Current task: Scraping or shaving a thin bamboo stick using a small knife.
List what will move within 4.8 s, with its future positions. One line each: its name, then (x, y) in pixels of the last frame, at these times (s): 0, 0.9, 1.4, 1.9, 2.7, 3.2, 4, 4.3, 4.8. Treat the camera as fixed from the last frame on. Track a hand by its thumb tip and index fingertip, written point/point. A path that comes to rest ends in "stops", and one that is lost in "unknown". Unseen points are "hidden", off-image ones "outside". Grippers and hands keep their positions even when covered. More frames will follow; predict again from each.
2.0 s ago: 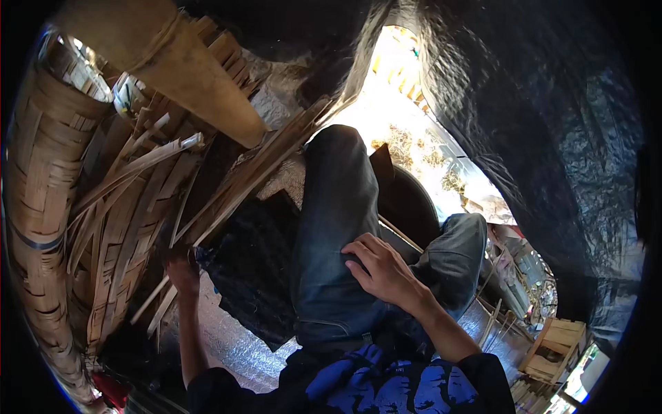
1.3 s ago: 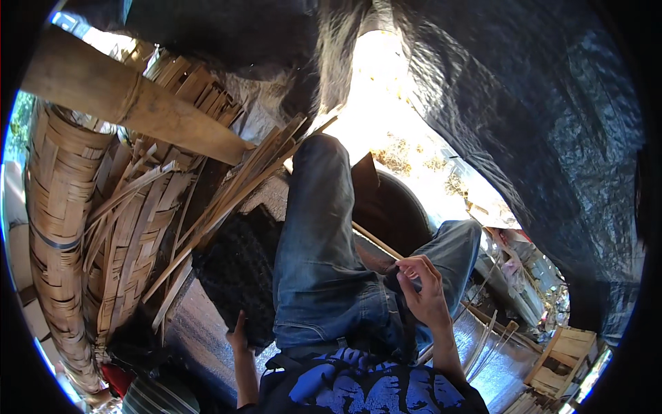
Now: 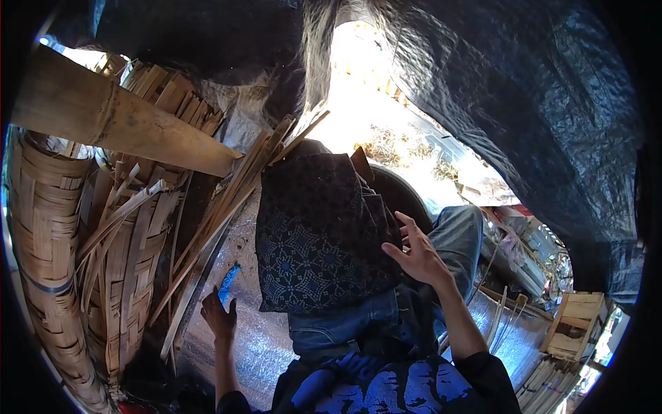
small blue-handled knife: (228, 282) (289, 269) (336, 224) (393, 136) (444, 328) (498, 317) (468, 238) (430, 152) (351, 88)
blue knife sheath: (222, 296) (255, 296) (230, 327) stops
thin bamboo stick: hidden hidden hidden hidden (456, 307) (509, 283) (436, 190) (411, 203) (319, 191)
left hand: (227, 299)/(217, 290) (267, 294)/(260, 287) (228, 320)/(212, 307) (461, 322)/(488, 288) (467, 252)/(490, 236) (478, 282)/(481, 276) (439, 161)/(435, 155) (398, 104)/(382, 110) (330, 173)/(328, 181)
right hand: (383, 248)/(398, 213) (287, 256)/(282, 255) (360, 231)/(355, 222) (395, 146)/(390, 144) (445, 332)/(454, 333) (491, 318)/(500, 317) (456, 275)/(471, 252) (416, 175)/(424, 166) (330, 108)/(344, 107)

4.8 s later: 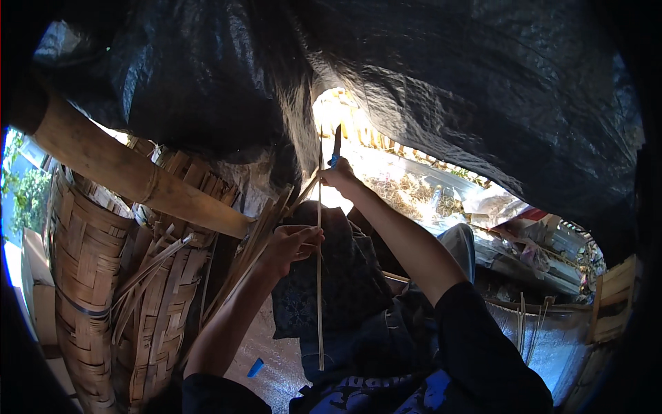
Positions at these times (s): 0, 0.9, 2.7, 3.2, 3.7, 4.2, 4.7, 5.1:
small blue-handled knife: (335, 153) (375, 216) (487, 220) (388, 227) (359, 203) (343, 241) (356, 213) (381, 183)
thin bamboo stick: (320, 243) (340, 264) (316, 270) (325, 267) (326, 264) (324, 261) (322, 278) (316, 273)
left hand: (314, 222)/(318, 231) (263, 406)/(256, 393) (320, 283)/(316, 286) (332, 271)/(324, 269) (322, 257)/(326, 270) (317, 250)/(323, 272) (318, 267)/(322, 286) (313, 260)/(318, 280)
right hand: (317, 174)/(329, 170) (357, 225)/(361, 224) (487, 225)/(487, 236) (394, 229)/(382, 240) (357, 208)/(356, 213) (345, 246)/(358, 243) (359, 218)/(369, 217) (379, 190)/(391, 197)

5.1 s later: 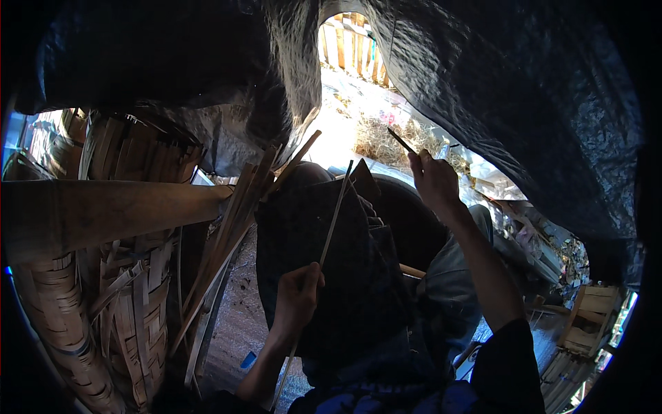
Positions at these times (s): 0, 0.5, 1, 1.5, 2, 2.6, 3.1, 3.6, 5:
small blue-handled knife: (409, 149) (356, 203) (378, 209) (354, 224) (398, 161) (359, 213) (350, 236) (355, 207) (335, 215)
thin bamboo stick: (319, 274) (318, 275) (327, 267) (327, 272) (328, 272) (322, 260) (326, 270) (328, 275) (314, 276)
left hand: (316, 262)/(323, 287) (314, 267)/(322, 292) (326, 266)/(327, 277) (329, 273)/(329, 276) (328, 274)/(330, 276) (324, 237)/(332, 253) (330, 244)/(327, 261) (332, 256)/(327, 275) (314, 250)/(322, 269)
right hand: (407, 160)/(418, 169) (357, 207)/(372, 205) (384, 213)/(396, 214) (359, 225)/(375, 221) (385, 163)/(393, 175) (338, 219)/(342, 226) (352, 242)/(372, 243) (357, 202)/(380, 212) (332, 218)/(359, 224)

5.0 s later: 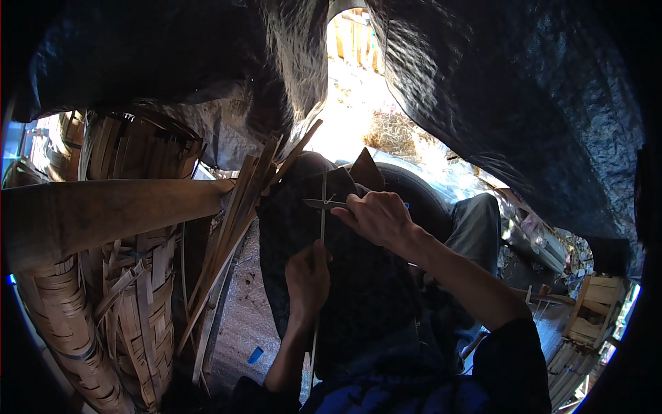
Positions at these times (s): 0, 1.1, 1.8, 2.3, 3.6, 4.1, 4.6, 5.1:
small blue-handled knife: (339, 206) (351, 215) (356, 186) (351, 229) (362, 194) (354, 227) (345, 232) (342, 195)
thin bamboo stick: (320, 269) (335, 269) (327, 255) (325, 272) stops
left hand: (319, 242)/(327, 262) (340, 254)/(335, 267) (324, 236)/(340, 254) (322, 240)/(334, 255) (336, 240)/(338, 246) (332, 239)/(334, 242) (327, 241)/(337, 245) (325, 245)/(334, 249)
right hand: (337, 209)/(364, 215) (355, 222)/(378, 227) (328, 206)/(333, 213) (355, 236)/(372, 234) (369, 206)/(377, 205) (356, 234)/(370, 233) (348, 239)/(367, 237) (348, 194)/(370, 200)

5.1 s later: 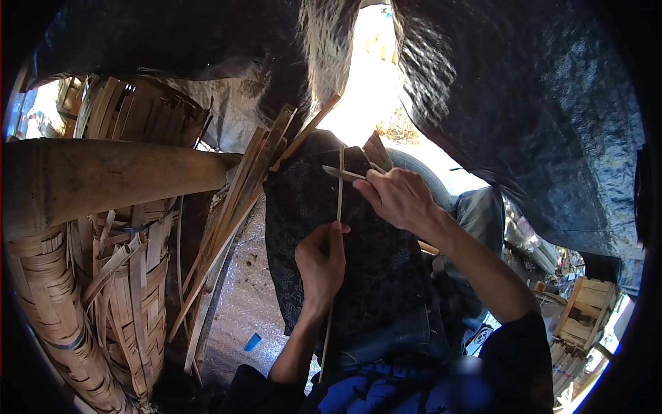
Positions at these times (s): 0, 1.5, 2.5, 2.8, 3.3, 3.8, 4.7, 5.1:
small blue-handled knife: (355, 178) (361, 176) (371, 203) (367, 204) (360, 210) (359, 213) (375, 144) (376, 188)
left hand: (337, 227)/(344, 232) (347, 229)/(344, 230) (350, 225)/(346, 225) (343, 226)/(341, 222) (343, 228)/(340, 223) (346, 229)/(344, 226) (345, 228)/(343, 225) (346, 225)/(339, 219)
right hand: (361, 177)/(381, 185) (362, 179)/(386, 188) (377, 207)/(392, 214) (370, 210)/(385, 220) (366, 216)/(379, 220) (361, 216)/(382, 222) (370, 139)/(391, 146) (382, 189)/(394, 199)

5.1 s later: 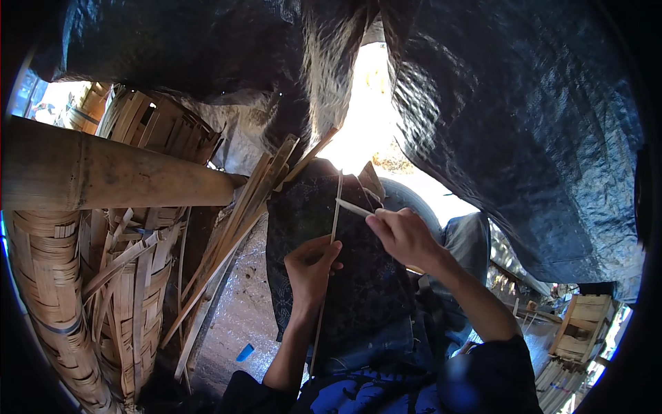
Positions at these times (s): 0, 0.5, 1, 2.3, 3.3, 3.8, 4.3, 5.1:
small blue-handled knife: (365, 213) (347, 233) (367, 175) (366, 196) (350, 222) (347, 217) (364, 230) (367, 187)
thin bamboo stick: (327, 271) (331, 273) (336, 268) (328, 257) (329, 264) (326, 264) (329, 266) (328, 275)
left hand: (337, 245)/(332, 240) (342, 246)/(335, 240) (343, 244)/(338, 237) (331, 231)/(347, 237) (330, 239)/(341, 246) (326, 239)/(338, 246) (331, 242)/(343, 248) (335, 254)/(345, 260)
right hand: (370, 214)/(381, 224) (350, 238)/(369, 243) (368, 181)/(383, 192) (375, 206)/(368, 218) (356, 228)/(375, 226) (348, 225)/(368, 221) (367, 238)/(385, 238) (371, 185)/(386, 192)

